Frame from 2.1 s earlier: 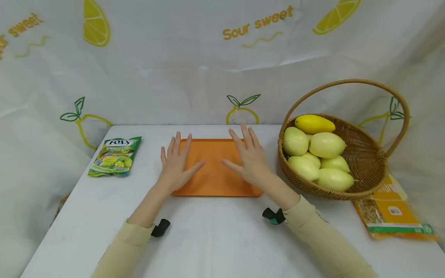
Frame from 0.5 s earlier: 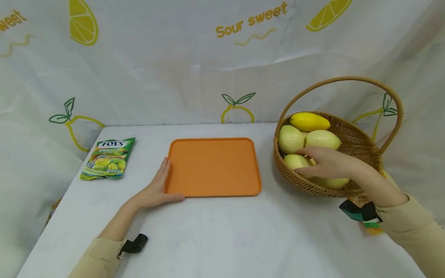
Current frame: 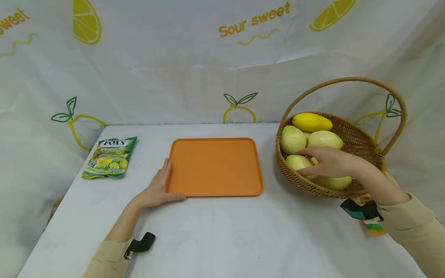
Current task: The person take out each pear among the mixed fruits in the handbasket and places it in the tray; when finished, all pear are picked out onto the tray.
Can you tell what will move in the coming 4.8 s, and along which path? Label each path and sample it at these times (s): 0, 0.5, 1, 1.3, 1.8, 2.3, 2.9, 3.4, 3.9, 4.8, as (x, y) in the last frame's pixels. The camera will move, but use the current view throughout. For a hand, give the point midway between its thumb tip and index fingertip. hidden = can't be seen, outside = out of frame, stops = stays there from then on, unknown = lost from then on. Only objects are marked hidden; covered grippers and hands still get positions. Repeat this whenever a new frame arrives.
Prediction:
pale yellow-green pear: (300, 165) (300, 164) (301, 161) (299, 160) (300, 154) (296, 143) (265, 145) (242, 150) (222, 153) (200, 151)
right hand: (302, 165) (303, 163) (305, 160) (305, 158) (308, 149) (307, 139) (274, 139) (249, 147) (227, 152) (203, 150)

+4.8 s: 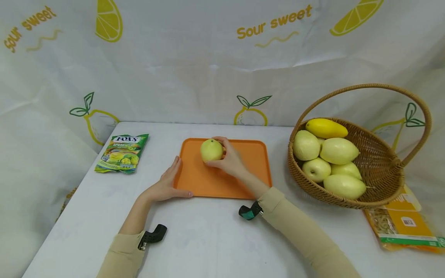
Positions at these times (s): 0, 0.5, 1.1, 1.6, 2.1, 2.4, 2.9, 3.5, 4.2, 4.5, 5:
pale yellow-green pear: (211, 151) (204, 149) (198, 146) stops
right hand: (214, 151) (208, 149) (202, 145) (200, 144) (201, 145) (203, 147) (211, 150) (223, 159) (239, 172) (248, 174) (266, 176)

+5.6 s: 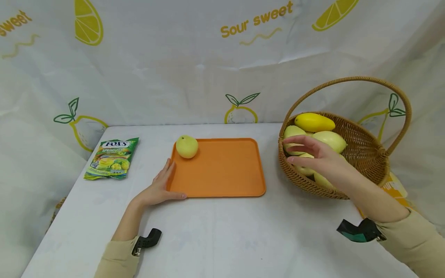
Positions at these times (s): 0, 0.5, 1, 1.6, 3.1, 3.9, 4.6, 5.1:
pale yellow-green pear: (295, 138) (295, 138) (295, 138) (294, 140) (298, 142) (272, 147) (248, 154) (239, 152)
right hand: (292, 149) (304, 132) (300, 133) (299, 138) (305, 139) (279, 144) (252, 153) (243, 151)

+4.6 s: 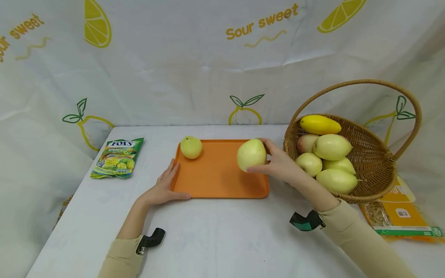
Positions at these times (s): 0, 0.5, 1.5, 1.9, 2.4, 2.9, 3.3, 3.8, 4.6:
pale yellow-green pear: (252, 155) (242, 153) (227, 149) (224, 148) stops
right hand: (255, 154) (246, 152) (231, 148) (227, 147) (225, 146) (224, 147) (224, 146) (231, 146) (248, 151)

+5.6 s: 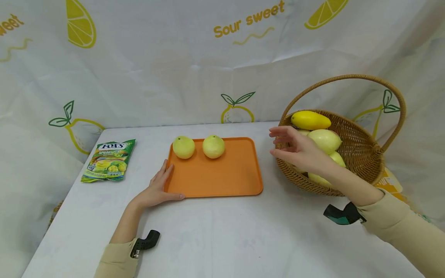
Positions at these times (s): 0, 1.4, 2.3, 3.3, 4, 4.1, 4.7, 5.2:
pale yellow-green pear: (324, 141) (324, 141) (318, 142) (309, 144) (303, 144) (302, 143) (295, 142) (282, 145)
right hand: (276, 141) (322, 134) (322, 142) (315, 143) (310, 140) (309, 139) (302, 138) (288, 140)

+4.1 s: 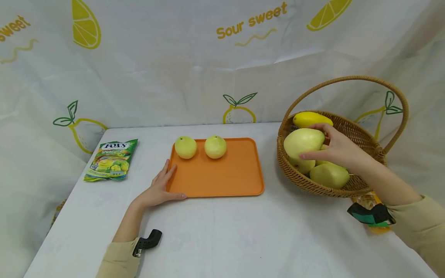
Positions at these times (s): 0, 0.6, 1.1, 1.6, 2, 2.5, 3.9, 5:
pale yellow-green pear: (304, 144) (297, 143) (284, 145) (263, 147) (250, 151) (246, 153) (243, 146) (241, 144)
right hand: (311, 140) (304, 139) (290, 141) (267, 143) (253, 148) (250, 151) (248, 143) (246, 142)

